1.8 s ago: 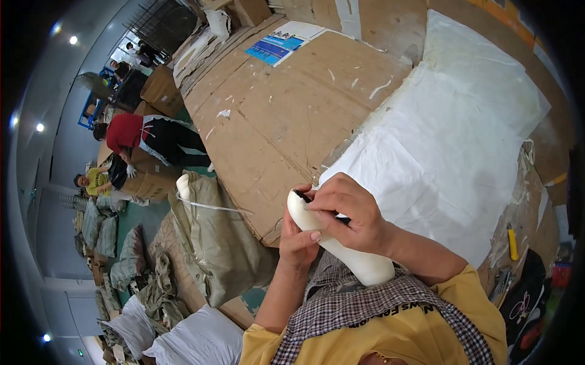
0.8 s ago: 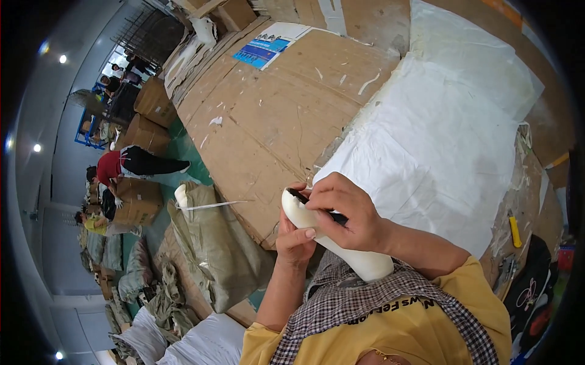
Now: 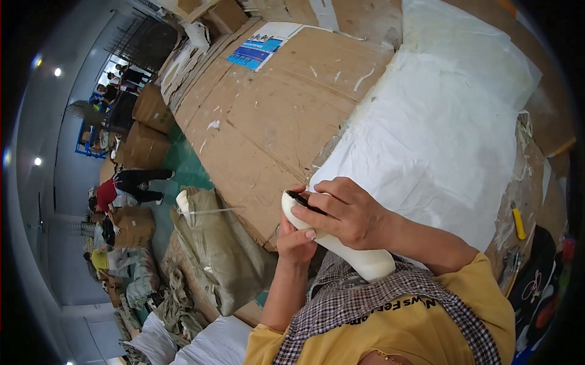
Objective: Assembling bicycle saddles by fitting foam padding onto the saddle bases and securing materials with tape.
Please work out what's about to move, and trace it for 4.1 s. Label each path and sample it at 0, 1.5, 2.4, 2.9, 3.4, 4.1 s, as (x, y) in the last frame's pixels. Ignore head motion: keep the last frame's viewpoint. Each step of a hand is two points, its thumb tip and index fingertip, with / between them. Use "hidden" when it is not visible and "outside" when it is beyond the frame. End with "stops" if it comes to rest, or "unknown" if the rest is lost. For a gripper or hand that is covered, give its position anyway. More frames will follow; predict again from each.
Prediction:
white foam bicycle saddle: (342, 246) (338, 249) (440, 289) (470, 273) stops
left hand: (309, 236)/(300, 186) (324, 222)/(340, 158) (427, 218)/(432, 201) (460, 217)/(446, 198) (470, 193)/(461, 170) (537, 279)/(542, 266)
right hand: (325, 224)/(303, 212) (328, 210)/(334, 199) (452, 263)/(457, 254) (512, 318)/(513, 317) unknown

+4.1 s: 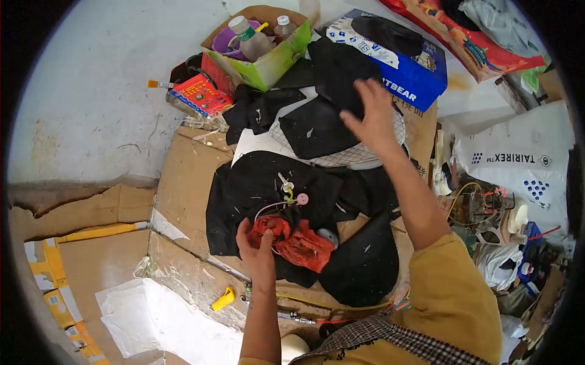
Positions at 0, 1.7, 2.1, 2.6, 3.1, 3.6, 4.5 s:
red plastic bag: (295, 243) (313, 267) stops
gray and black quilted fabric: (347, 155) (320, 196) (320, 199) (321, 214) (322, 213) (330, 165) (346, 110)
black fabric piece: (336, 82) (375, 90) (382, 90) (382, 90) (382, 90) (382, 90) hidden
black fabric with white mark: (255, 111) (255, 111) (255, 111) (264, 123) (287, 109) (251, 137) (251, 137)
keys on pink lanyard: (287, 199) hidden hidden hidden hidden hidden (248, 237)
left hand: (266, 232)/(246, 221) (304, 222)/(300, 209) (304, 226)/(300, 215) (313, 242)/(307, 230) (307, 235)/(307, 224) (277, 139)/(277, 119) (189, 229)/(182, 215)
right hand: (351, 113)/(360, 89) (388, 113)/(387, 101) (307, 142)/(304, 132) (306, 165)/(296, 153) (330, 117)/(329, 111) (350, 218)/(341, 164) (382, 58)/(375, 51)

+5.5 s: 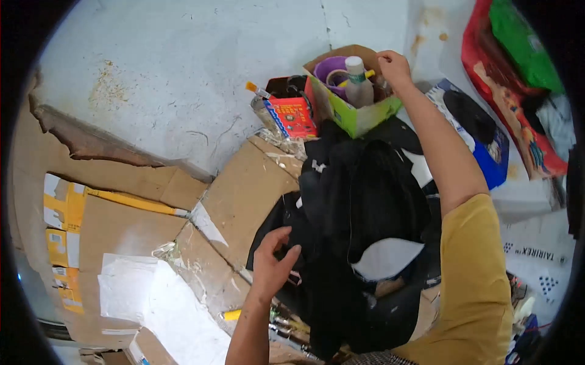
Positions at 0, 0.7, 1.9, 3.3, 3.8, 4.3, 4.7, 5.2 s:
roll of masking tape: (338, 79) (338, 79) (247, 257) (264, 276) (236, 323) outside outside outside
left hand: (296, 251)/(287, 234) (230, 279)/(228, 275) (230, 274)/(231, 251) (214, 344)/(219, 326) outside outside outside outside
right hand: (379, 57)/(376, 53) (343, 58)/(343, 58) (354, 90)/(355, 83) (246, 333)/(238, 326) outside outside outside unknown

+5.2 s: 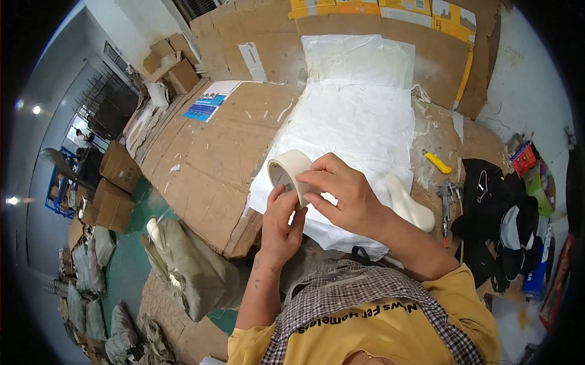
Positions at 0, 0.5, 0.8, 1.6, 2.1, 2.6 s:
roll of masking tape: (291, 178) (312, 187) (324, 208) (340, 203) (348, 216) (324, 186)
left hand: (302, 209)/(305, 193) (312, 215)/(322, 196) (321, 229)/(327, 211) (353, 216)/(344, 214) (349, 205)/(342, 210) (323, 166)/(321, 174)
right hand: (314, 193)/(307, 181) (336, 195)/(336, 188) (340, 203)/(345, 201) (362, 211)/(368, 210) (365, 207)/(366, 206) (440, 190)/(439, 192)

